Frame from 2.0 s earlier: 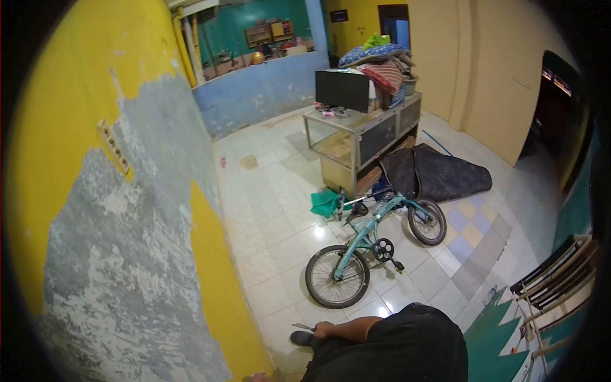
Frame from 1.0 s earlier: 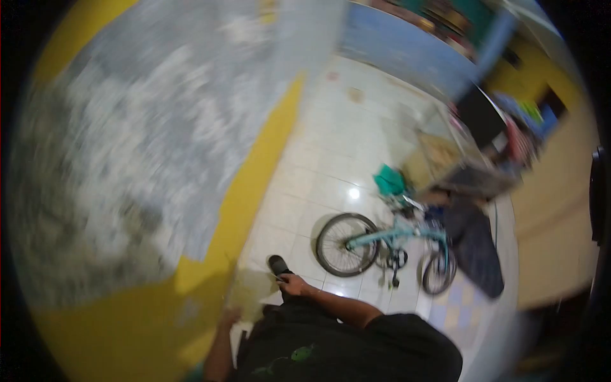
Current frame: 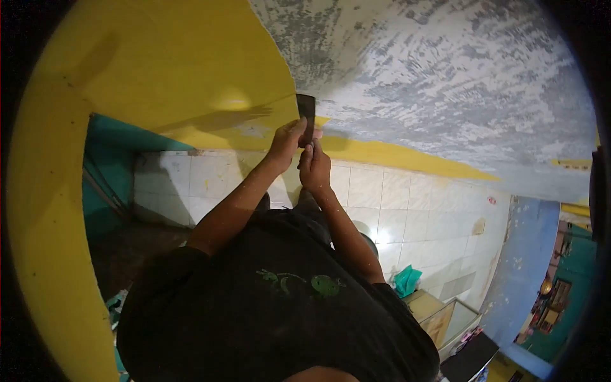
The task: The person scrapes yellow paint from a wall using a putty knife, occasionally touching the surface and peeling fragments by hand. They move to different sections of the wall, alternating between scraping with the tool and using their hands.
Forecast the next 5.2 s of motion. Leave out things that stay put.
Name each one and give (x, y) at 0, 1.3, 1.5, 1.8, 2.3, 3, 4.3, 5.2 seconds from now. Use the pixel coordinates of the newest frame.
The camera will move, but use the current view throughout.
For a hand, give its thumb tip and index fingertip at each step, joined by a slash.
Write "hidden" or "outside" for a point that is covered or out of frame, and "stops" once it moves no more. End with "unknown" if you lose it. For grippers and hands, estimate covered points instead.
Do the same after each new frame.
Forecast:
left hand: (304, 121)/(314, 130) (302, 116)/(299, 132) (302, 116)/(298, 133) (301, 111)/(298, 126) (300, 118)/(293, 133) (302, 119)/(298, 132) (299, 119)/(299, 134) (300, 110)/(295, 124)
right hand: (308, 146)/(304, 144) (304, 135)/(299, 136) (304, 136)/(299, 138) (301, 132)/(296, 137) (298, 139)/(292, 146) (301, 138)/(294, 140) (297, 139)/(289, 146) (298, 130)/(291, 138)

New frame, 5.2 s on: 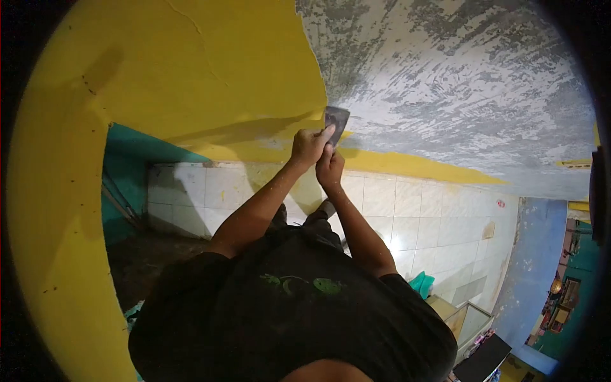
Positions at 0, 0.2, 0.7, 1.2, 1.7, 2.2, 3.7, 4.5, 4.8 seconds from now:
metal putty knife with black handle: (333, 135) (334, 131) (334, 132) (332, 135) (334, 138) (331, 138) (331, 136) (331, 138) (349, 164)
right hand: (326, 144)/(319, 152) (328, 143)/(320, 152) (326, 144)/(319, 151) (326, 142)/(319, 150) (329, 147)/(323, 155) (326, 150)/(319, 156) (321, 149)/(317, 156) (326, 157)/(323, 159) (344, 182)/(344, 182)

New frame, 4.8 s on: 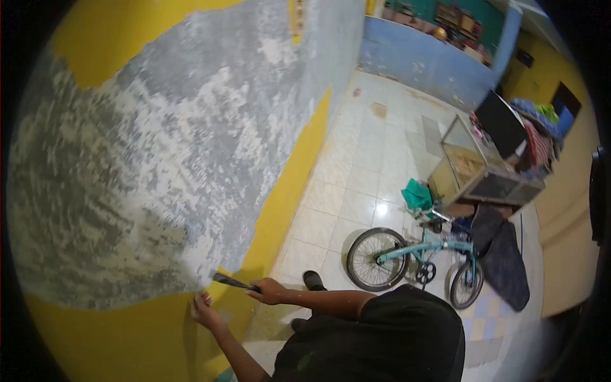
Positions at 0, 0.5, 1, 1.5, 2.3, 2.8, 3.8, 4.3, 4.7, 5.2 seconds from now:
metal putty knife with black handle: (238, 284) (378, 293) (351, 301) (342, 295) (336, 292) (332, 290) (202, 290) (204, 295) (190, 291) (192, 293)
left hand: (193, 294)/(202, 294) (179, 302)/(189, 305) (186, 303)/(195, 311) (136, 350)/(122, 364) (148, 308)/(121, 325) (148, 309)/(118, 313) (170, 306)/(171, 297) (187, 299)/(198, 291) (178, 298)/(191, 292) (178, 298)/(192, 294)
right hand: (250, 294)/(254, 291) (374, 299)/(374, 303) (351, 313)/(352, 315) (343, 311)/(349, 309) (345, 300)/(349, 297) (332, 300)/(338, 298) (214, 305)/(223, 306) (215, 300)/(222, 306) (202, 295)/(216, 303) (204, 298)/(219, 307)

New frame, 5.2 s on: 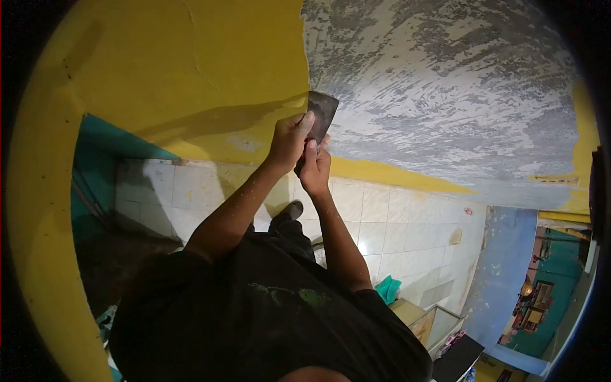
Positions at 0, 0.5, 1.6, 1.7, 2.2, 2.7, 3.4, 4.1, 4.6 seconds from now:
left hand: (309, 114)/(318, 131) (311, 119)/(318, 135) (310, 111)/(316, 132) (312, 104)/(321, 123) (313, 110)/(321, 121) (310, 108)/(321, 119) (307, 100)/(318, 109) (308, 95)/(319, 104) (306, 86)/(320, 98)

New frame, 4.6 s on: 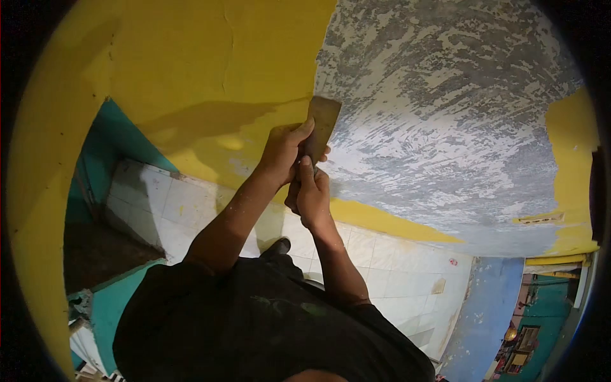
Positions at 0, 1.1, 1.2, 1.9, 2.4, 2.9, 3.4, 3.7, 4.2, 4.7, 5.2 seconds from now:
metal putty knife with black handle: (314, 147) (315, 130) (316, 126) (317, 116) (323, 102) (319, 105) (339, 71) (328, 84) (336, 74) (325, 80) (331, 75)
left hand: (311, 119)/(321, 131) (313, 97)/(324, 114) (316, 88)/(325, 105) (316, 74)/(328, 95) (323, 64)/(333, 83) (325, 56)/(336, 78) (337, 29)/(352, 54) (331, 34)/(345, 56) (345, 30)/(352, 56) (338, 23)/(346, 49) (348, 19)/(345, 48)
right hand: (307, 158)/(298, 178) (307, 144)/(298, 170) (310, 134)/(298, 162) (312, 125)/(300, 155) (316, 117)/(303, 149) (316, 111)/(301, 144) (336, 83)/(318, 122) (323, 93)/(306, 132) (330, 86)/(311, 127) (321, 86)/(302, 126) (319, 82)/(302, 123)

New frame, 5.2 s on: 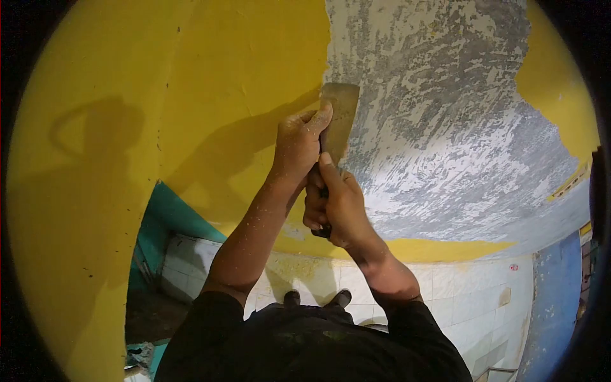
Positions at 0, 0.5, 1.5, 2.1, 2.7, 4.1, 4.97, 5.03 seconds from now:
metal putty knife with black handle: (332, 148) (335, 140) (337, 122) (338, 101) (341, 98) (341, 77) (336, 76) (333, 143)
left hand: (330, 104)/(336, 124) (328, 92)/(336, 114) (327, 73)/(337, 88) (334, 47)/(343, 63) (333, 50)/(340, 67) (327, 12)/(332, 39) (312, 15)/(308, 46) (310, 84)/(312, 111)
right hand: (326, 155)/(323, 186) (328, 145)/(325, 178) (333, 127)/(328, 164) (339, 107)/(332, 143) (336, 102)/(335, 141) (338, 71)/(339, 114) (336, 62)/(354, 108) (324, 180)/(334, 206)

